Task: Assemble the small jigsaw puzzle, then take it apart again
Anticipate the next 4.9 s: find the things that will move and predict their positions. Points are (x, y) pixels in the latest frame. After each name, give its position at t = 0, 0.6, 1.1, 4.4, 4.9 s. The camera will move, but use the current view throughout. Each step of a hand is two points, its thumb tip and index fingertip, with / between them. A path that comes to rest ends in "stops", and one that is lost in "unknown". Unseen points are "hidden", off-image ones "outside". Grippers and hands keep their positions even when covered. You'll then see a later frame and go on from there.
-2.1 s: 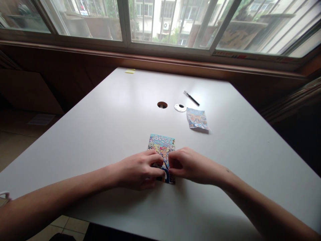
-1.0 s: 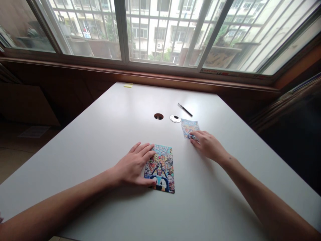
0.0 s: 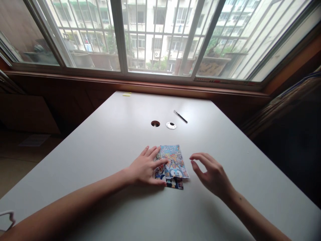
small colorful jigsaw puzzle: (170, 169) (194, 155) stops
paper puzzle reference picture: (172, 161) (198, 152) stops
left hand: (165, 187)/(169, 160) (173, 172)/(171, 148) (152, 195)/(155, 163) unknown
right hand: (194, 162)/(191, 161) (202, 162)/(198, 150) (167, 194)/(164, 167) (216, 227)/(224, 240) (220, 171)/(213, 159)

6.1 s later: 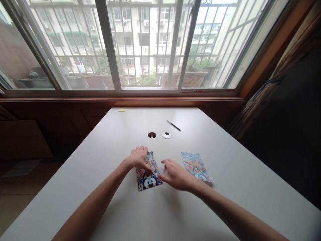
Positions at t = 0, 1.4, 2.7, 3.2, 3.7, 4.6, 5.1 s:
small colorful jigsaw puzzle: (148, 171) (158, 178) (157, 173) (158, 172) (160, 169) (158, 175) (159, 175)
left hand: (153, 174)/(148, 156) (158, 190)/(158, 170) (160, 183)/(158, 171) (156, 174)/(156, 173) (156, 172)/(159, 171) (153, 158)/(157, 159) (159, 162)/(159, 160)
right hand: (160, 175)/(161, 165) (158, 181)/(159, 168) (162, 170)/(161, 171) (161, 177)/(161, 172) (164, 169)/(163, 169) (161, 162)/(161, 161) (160, 158)/(162, 160)

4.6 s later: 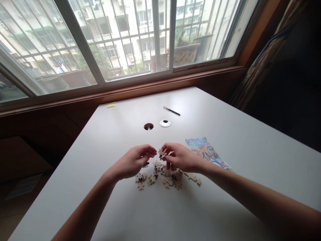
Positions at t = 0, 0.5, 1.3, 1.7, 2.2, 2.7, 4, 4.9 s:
left hand: (151, 156)/(157, 155) (160, 159)/(159, 156) (160, 159)/(161, 159) (142, 188)/(145, 160) (153, 165)/(156, 160) (161, 174)/(165, 169) (165, 169)/(165, 163) (141, 200)/(152, 160)
right hand: (163, 157)/(162, 156) (160, 154)/(162, 155) (162, 156)/(162, 165) (190, 185)/(179, 164) (172, 158)/(164, 155) (170, 169)/(169, 173) (164, 167)/(167, 172) (171, 183)/(161, 155)

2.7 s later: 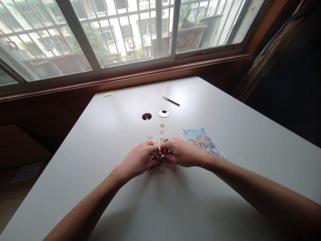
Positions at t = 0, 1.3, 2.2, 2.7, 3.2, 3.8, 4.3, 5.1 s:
small colorful jigsaw puzzle: (159, 157) (154, 163) (154, 166) (156, 162) (155, 162) (154, 162) (154, 163) (152, 162)
left hand: (158, 161)/(161, 157) (161, 157)/(162, 151) (137, 184)/(149, 149) (146, 148)/(150, 148) (145, 149)/(148, 149) (131, 166)/(144, 142) (138, 175)/(149, 141) (146, 161)/(152, 157)
right hand: (166, 157)/(165, 160) (161, 155)/(164, 160) (167, 170)/(158, 144) (161, 151)/(157, 152) (163, 153)/(159, 155) (173, 137)/(161, 128) (165, 140)/(157, 132) (158, 159)/(152, 157)

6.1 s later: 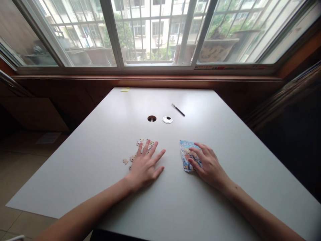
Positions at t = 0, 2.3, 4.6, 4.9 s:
small colorful jigsaw puzzle: (142, 155) (123, 153) stops

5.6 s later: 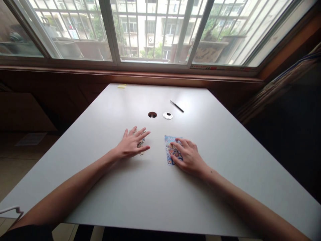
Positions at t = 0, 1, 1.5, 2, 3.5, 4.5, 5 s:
small colorful jigsaw puzzle: (136, 142) (132, 142) (129, 145) (127, 144) (128, 143) (131, 143) (122, 141)
paper puzzle reference picture: (175, 150) (169, 155) stops
left hand: (149, 148)/(150, 132) (142, 148)/(144, 138) (142, 151)/(146, 143) (130, 159)/(136, 134) (131, 147)/(132, 132) (139, 151)/(140, 138) (125, 142)/(128, 140)
right hand: (172, 155)/(170, 145) (170, 163)/(168, 150) (170, 162)/(167, 150) (169, 166)/(166, 152) (179, 154)/(175, 145) (172, 167)/(168, 152) (173, 166)/(168, 152)

